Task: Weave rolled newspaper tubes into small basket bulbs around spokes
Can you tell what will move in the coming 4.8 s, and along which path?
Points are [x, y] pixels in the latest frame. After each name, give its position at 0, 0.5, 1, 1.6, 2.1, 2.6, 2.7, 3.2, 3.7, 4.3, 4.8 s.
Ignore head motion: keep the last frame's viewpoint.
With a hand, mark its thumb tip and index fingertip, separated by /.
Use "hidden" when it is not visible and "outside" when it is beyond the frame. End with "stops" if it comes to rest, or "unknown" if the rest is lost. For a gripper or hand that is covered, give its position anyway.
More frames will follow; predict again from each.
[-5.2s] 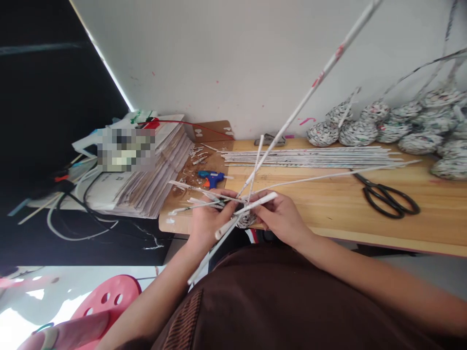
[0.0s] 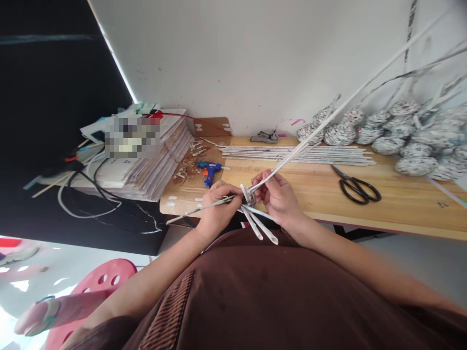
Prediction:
left hand: [238, 196]/[243, 195] [244, 195]/[247, 195] [245, 195]/[246, 195] [250, 196]/[243, 187] [252, 201]/[247, 195] [246, 198]/[242, 196] [246, 197]/[240, 197] [242, 193]/[239, 192] [243, 191]/[240, 192] [248, 199]/[244, 185] [243, 190]/[239, 188]
right hand: [260, 173]/[257, 179] [250, 181]/[249, 181] [247, 185]/[248, 185] [246, 187]/[248, 186] [242, 191]/[240, 187] [243, 186]/[247, 192] [243, 189]/[246, 193] [249, 195]/[246, 195] [247, 192]/[248, 194] [251, 189]/[252, 190] [244, 189]/[246, 190]

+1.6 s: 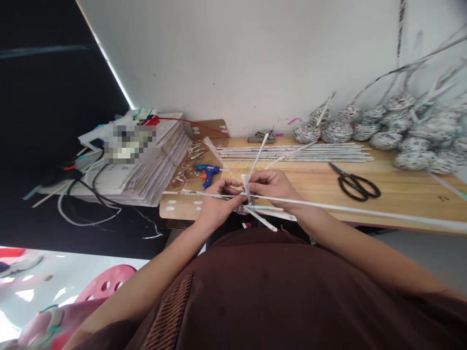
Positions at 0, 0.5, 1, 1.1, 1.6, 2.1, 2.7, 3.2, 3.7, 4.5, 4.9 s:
left hand: [247, 197]/[241, 188] [250, 202]/[244, 196] [243, 199]/[239, 198] [244, 199]/[238, 198] [240, 194]/[236, 194] [240, 193]/[238, 193] [245, 200]/[241, 187] [240, 192]/[237, 189] [244, 189]/[239, 189] [242, 192]/[241, 192] [246, 196]/[244, 196]
right hand: [243, 188]/[245, 188] [239, 192]/[237, 189] [240, 187]/[244, 193] [240, 191]/[244, 194] [246, 196]/[243, 196] [245, 194]/[246, 195] [248, 190]/[250, 191] [241, 190]/[243, 191] [252, 188]/[245, 188] [251, 196]/[251, 190] [243, 205]/[249, 197]

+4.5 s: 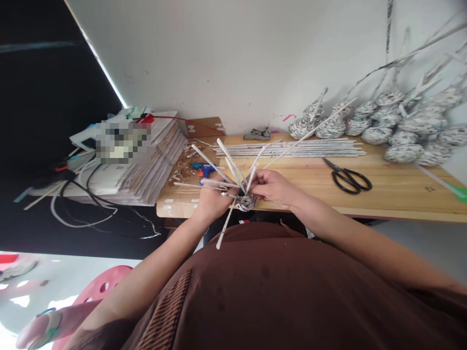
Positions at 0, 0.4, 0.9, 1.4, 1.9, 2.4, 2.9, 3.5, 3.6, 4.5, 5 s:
left hand: [239, 188]/[237, 189] [243, 193]/[241, 192] [242, 191]/[240, 191] [241, 196]/[245, 195] [243, 198]/[247, 199] [238, 195]/[243, 195] [238, 191]/[241, 190] [241, 193]/[241, 192] [242, 193]/[241, 193] [246, 197]/[240, 196] [248, 197]/[241, 197]
right hand: [247, 192]/[247, 186] [239, 201]/[245, 193] [248, 187]/[248, 187] [245, 186]/[249, 189] [246, 193]/[248, 189] [248, 200]/[243, 186] [250, 193]/[247, 183] [252, 193]/[245, 192] [251, 193]/[244, 193] [250, 193]/[250, 192] [250, 184]/[251, 190]

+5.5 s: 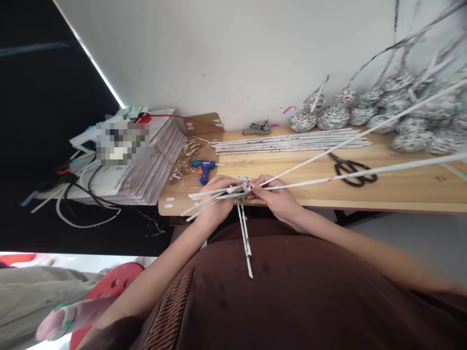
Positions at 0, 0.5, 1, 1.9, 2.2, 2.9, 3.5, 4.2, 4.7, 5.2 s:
woven newspaper bulb with protruding spokes: [243, 191] [242, 199] [243, 212] [241, 212] [241, 213] [237, 211] [233, 210] [229, 206] stops
left hand: [240, 188]/[242, 187] [232, 187]/[237, 189] [237, 199]/[244, 198] [237, 212]/[243, 200] [235, 207]/[241, 200] [245, 206]/[242, 195] [245, 210]/[239, 199] [240, 208]/[236, 202] [241, 208]/[237, 198] [239, 207]/[235, 197]
right hand: [249, 185]/[255, 191] [253, 188]/[255, 213] [248, 202]/[245, 202] [255, 202]/[252, 204] [254, 203]/[252, 204] [245, 199]/[247, 200] [246, 201]/[245, 204] [232, 205]/[238, 201] [235, 195]/[236, 189] [241, 199]/[233, 201]

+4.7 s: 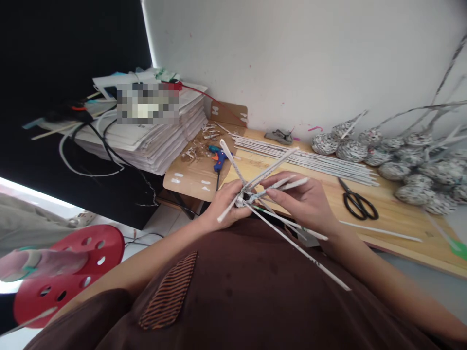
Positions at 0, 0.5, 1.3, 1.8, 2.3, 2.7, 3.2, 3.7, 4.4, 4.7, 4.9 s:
left hand: [256, 205]/[254, 194] [253, 204]/[253, 193] [262, 218]/[257, 200] [258, 210]/[257, 200] [257, 209]/[255, 199] [264, 211]/[257, 198] [265, 213]/[257, 195] [264, 205]/[258, 193] [257, 205]/[257, 196] stops
right hand: [266, 191]/[265, 186] [266, 196]/[257, 196] [254, 220]/[244, 219] [259, 204]/[267, 213] [251, 203]/[252, 208] [264, 204]/[273, 212] [263, 216]/[255, 214] [257, 200]/[266, 193] [257, 206]/[252, 208] [257, 198]/[254, 201] [258, 204]/[251, 207]

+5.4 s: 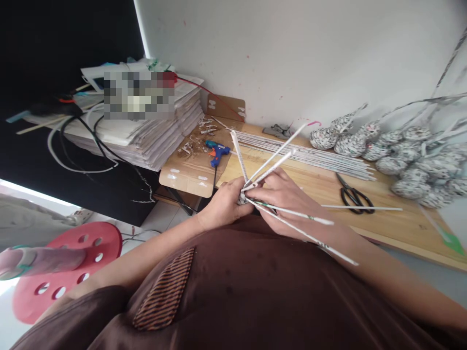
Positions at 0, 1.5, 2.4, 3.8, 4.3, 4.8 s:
left hand: [249, 204]/[254, 192] [255, 193]/[253, 181] [255, 198]/[254, 187] [257, 198]/[252, 188] [253, 192]/[250, 181] [255, 196]/[250, 182]
right hand: [257, 204]/[246, 205] [276, 170]/[266, 191] [251, 192]/[256, 204] [255, 187]/[252, 185] [273, 205]/[273, 185] unknown

